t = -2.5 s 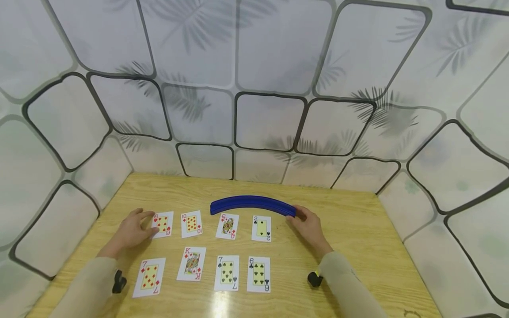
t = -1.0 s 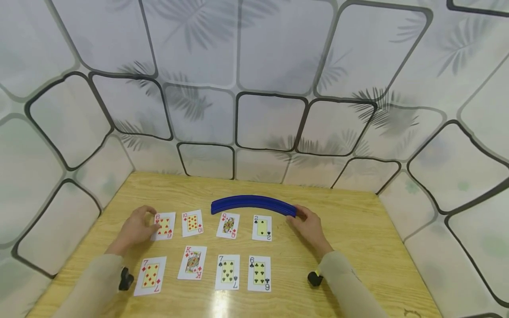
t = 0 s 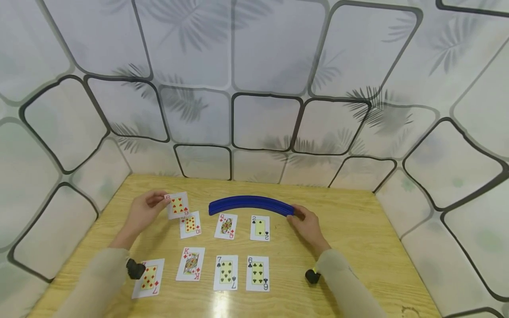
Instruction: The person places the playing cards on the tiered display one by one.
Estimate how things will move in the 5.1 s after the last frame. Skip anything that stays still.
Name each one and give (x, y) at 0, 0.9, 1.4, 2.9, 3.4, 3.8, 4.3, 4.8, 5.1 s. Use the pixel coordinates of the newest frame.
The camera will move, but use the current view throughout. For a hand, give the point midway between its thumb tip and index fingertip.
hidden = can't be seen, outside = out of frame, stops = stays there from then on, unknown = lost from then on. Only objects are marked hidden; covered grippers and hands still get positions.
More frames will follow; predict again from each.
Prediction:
red nine playing card: (177, 205) (223, 191) (243, 189) (283, 194) stops
left hand: (169, 197) (216, 184) (236, 183) (279, 187) (280, 188) (280, 190) (275, 186) (237, 183) (210, 189)

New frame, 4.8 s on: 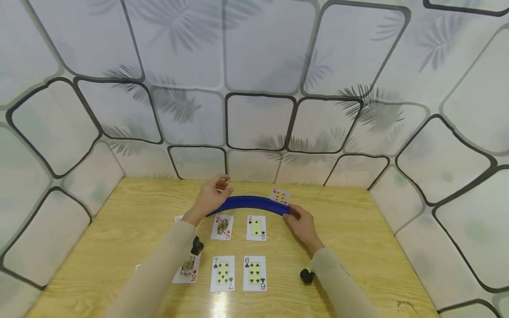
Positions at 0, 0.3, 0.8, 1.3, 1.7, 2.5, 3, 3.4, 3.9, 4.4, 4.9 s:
ten of diamonds playing card: (179, 219) (179, 219) (179, 219) (179, 219) (179, 219) (183, 226) (183, 226) (183, 226) (181, 221) (200, 208) (224, 204)
left hand: (232, 184) (205, 190) (182, 210) (181, 222) (181, 225) (181, 226) (181, 224) (181, 225) (175, 212) (196, 201) (218, 198)

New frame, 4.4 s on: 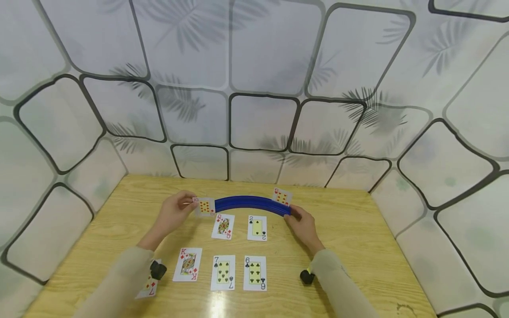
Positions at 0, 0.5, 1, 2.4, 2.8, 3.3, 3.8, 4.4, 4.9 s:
ten of diamonds playing card: (204, 207) (226, 203) (240, 201) (270, 201) (275, 203) (278, 206) stops
left hand: (198, 200) (220, 197) (234, 194) (266, 197) (271, 198) stops

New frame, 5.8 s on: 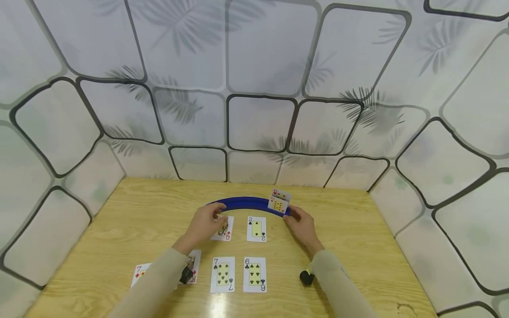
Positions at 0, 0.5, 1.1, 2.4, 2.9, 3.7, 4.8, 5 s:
red queen playing card: (224, 229) (224, 229) (220, 229) (219, 229) (221, 232) (220, 231) (233, 207) (238, 203)
left hand: (227, 213) (215, 221) (216, 225) (215, 225) (216, 227) (213, 223) (228, 200) (233, 195)

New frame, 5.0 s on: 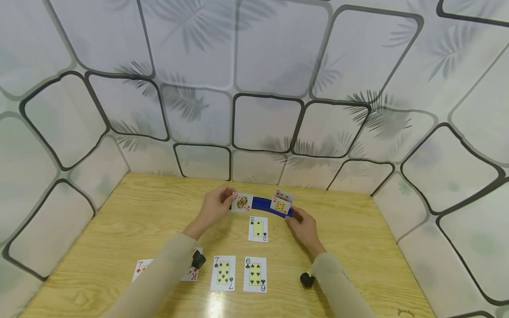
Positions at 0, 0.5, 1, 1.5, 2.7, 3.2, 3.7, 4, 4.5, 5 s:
red queen playing card: (242, 202) (251, 194) (258, 190) stops
left hand: (237, 195) (246, 187) (253, 185) (256, 186) (254, 187) (250, 188) (249, 211) (250, 218) (253, 222) (253, 226)

